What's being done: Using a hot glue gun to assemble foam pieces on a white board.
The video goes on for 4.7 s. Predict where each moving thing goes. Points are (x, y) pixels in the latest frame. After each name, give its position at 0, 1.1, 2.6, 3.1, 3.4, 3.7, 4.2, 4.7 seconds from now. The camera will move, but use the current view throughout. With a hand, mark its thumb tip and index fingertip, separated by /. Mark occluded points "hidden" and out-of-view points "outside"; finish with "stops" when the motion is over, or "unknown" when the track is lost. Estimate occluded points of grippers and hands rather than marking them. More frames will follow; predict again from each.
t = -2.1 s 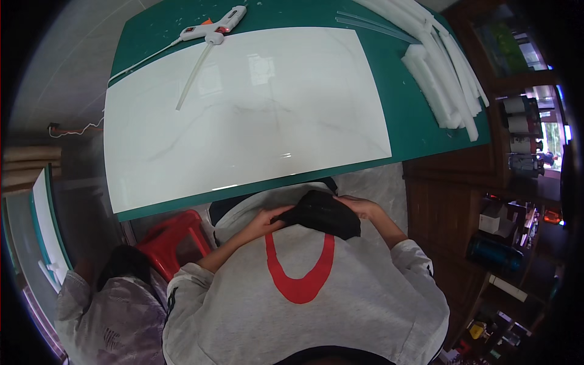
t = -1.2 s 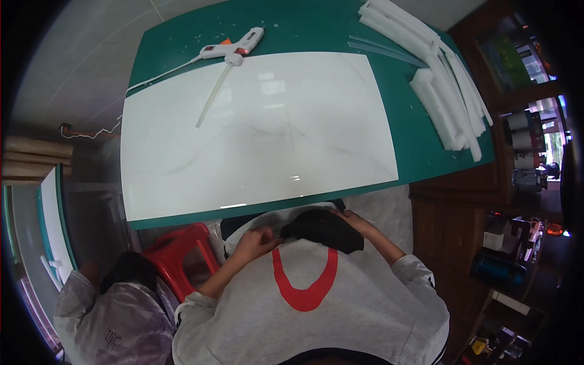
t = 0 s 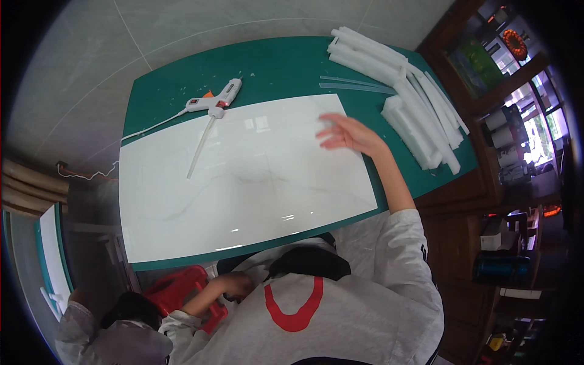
square white foam tray: hidden hidden (135, 126) (146, 112) (144, 114) (147, 110) (145, 111) (141, 112)
left hand: (251, 296)/(246, 296) (201, 185)/(202, 177) (288, 266)/(286, 264) (121, 133)/(106, 138) (119, 137)/(113, 145) (120, 133)/(122, 135) (116, 129)/(120, 131) (113, 127)/(119, 131)
right hand: (333, 118)/(319, 125) (340, 102)/(338, 93) (414, 83)/(412, 81) (387, 144)/(379, 126) (394, 117)/(391, 110) (428, 99)/(428, 92) (433, 127)/(433, 119) (451, 130)/(453, 135)

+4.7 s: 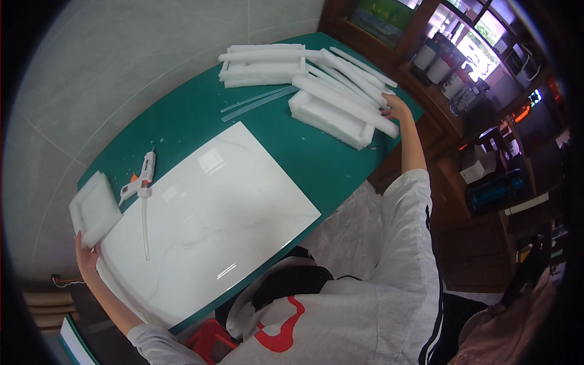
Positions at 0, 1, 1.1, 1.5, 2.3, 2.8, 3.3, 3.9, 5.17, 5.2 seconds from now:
white hot glue gun: (142, 184) (142, 184) (142, 184) (142, 184) (142, 184) (142, 184) (143, 182) (133, 177) (123, 258) (123, 258)
square white foam tray: (95, 209) (90, 255) (124, 264) (201, 274) (207, 261) (213, 257) (213, 257) (213, 257) (183, 208) (183, 208)
long white foam strip: (365, 67) (357, 64) (372, 68) (374, 41) (403, 29) outside (256, 94) (186, 223) (214, 128) (214, 129)
left hand: (79, 233)/(85, 233) (90, 306)/(91, 292) (113, 315)/(114, 302) (179, 316)/(181, 305) (205, 307)/(174, 294) (161, 290)/(137, 276) (144, 199)/(139, 173) (128, 192)/(127, 172) (137, 268)/(134, 266) (138, 268)/(135, 266)
right hand: (381, 91)/(386, 95) (373, 85)/(373, 75) (374, 77)/(377, 69) (387, 64)/(395, 60) (389, 36)/(390, 39) outside (293, 146)/(285, 133) (228, 252)/(238, 222) (237, 137)/(234, 147) (238, 137)/(234, 147)

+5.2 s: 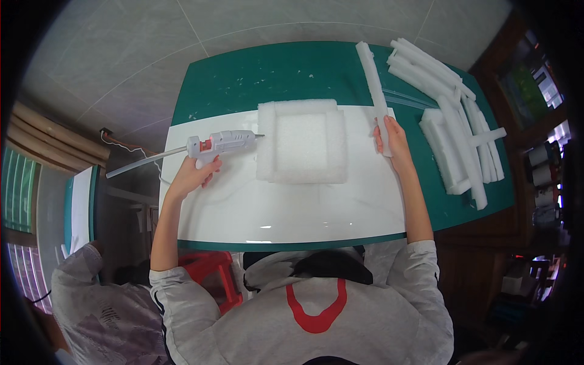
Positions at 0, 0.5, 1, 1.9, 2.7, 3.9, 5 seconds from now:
white hot glue gun: (215, 144) (215, 144) (205, 134) (297, 118) (179, 93) (228, 106) (237, 109)
long white foam strip: (377, 96) (376, 97) (374, 96) (373, 98) (326, 106) (295, 132) (297, 131)
left hand: (220, 162)/(216, 160) (218, 161)/(214, 160) (212, 153)/(211, 145) (291, 138)/(284, 136) (203, 109)/(200, 103) (253, 130)/(235, 124) (262, 134)/(242, 122)
right hand: (385, 117)/(375, 123) (384, 116)/(373, 121) (383, 117)/(373, 122) (382, 118)/(372, 124) (368, 130)/(365, 113) (347, 141)/(330, 134) (346, 139)/(337, 134)

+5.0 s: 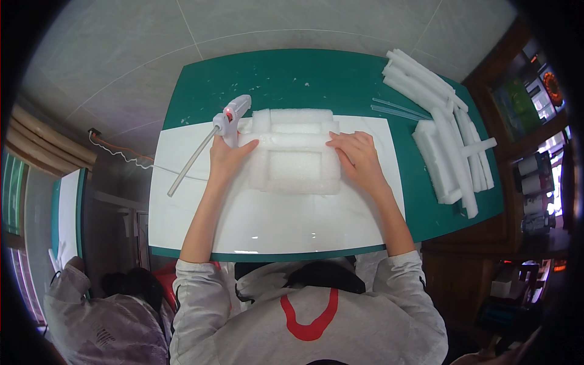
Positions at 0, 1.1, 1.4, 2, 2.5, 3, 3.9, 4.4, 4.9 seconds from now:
white hot glue gun: (231, 117) (229, 118) (227, 118) (227, 118) (226, 120) (220, 122) (192, 119) (194, 118) (196, 115)
square white foam tray: (294, 153) (294, 153) (294, 153) (294, 153) (294, 153) (293, 147) (342, 71) (356, 69) (379, 74)
long white foam strip: (292, 141) (294, 143) (293, 142) (293, 143) (297, 144) (300, 136) (347, 59) (365, 58) (386, 64)
left hand: (256, 144)/(235, 130) (255, 144)/(229, 126) (255, 145)/(227, 126) (256, 144)/(229, 126) (253, 144)/(230, 134) (249, 139)/(230, 135) (224, 130)/(209, 126) stops
right hand: (342, 151)/(333, 145) (350, 156)/(337, 149) (349, 157)/(336, 148) (349, 157)/(337, 148) (361, 171)/(362, 156) (338, 178)/(337, 171) (368, 79)/(366, 82) (374, 77)/(376, 82) (399, 82)/(399, 88)

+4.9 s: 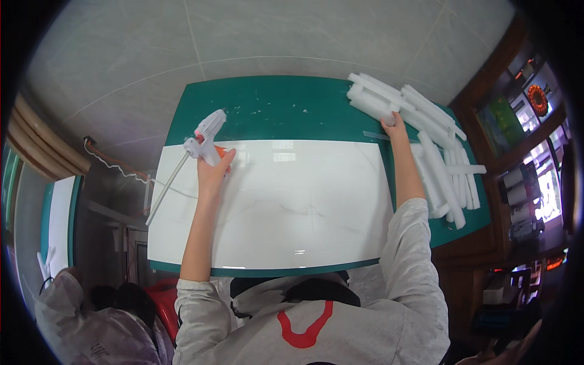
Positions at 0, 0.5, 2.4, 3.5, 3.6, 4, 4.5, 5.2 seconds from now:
white hot glue gun: (204, 137) (189, 128) (201, 127) (207, 132) (215, 134) (279, 131) (313, 130) (307, 128)
left hand: (234, 152)/(220, 149) (212, 146)/(203, 143) (198, 143)/(194, 138) (198, 155)/(193, 144) (205, 156)/(200, 144) (261, 145)/(264, 134) (298, 139)/(302, 129) (287, 131)/(294, 124)
right hand: (392, 109)/(392, 113) (388, 123)/(399, 115) unknown

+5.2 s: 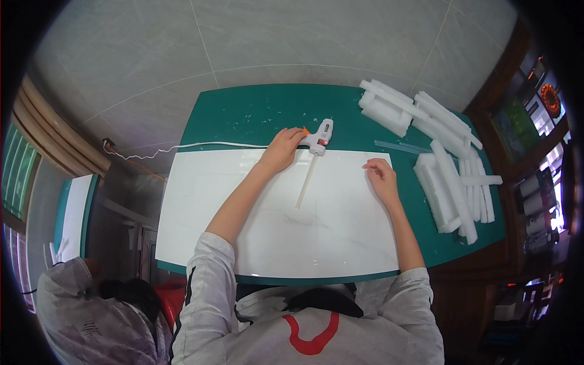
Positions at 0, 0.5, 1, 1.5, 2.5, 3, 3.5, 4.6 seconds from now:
left hand: (298, 142)/(305, 135) (287, 150)/(292, 137) (272, 170)/(276, 160) (227, 189)/(220, 168) unknown

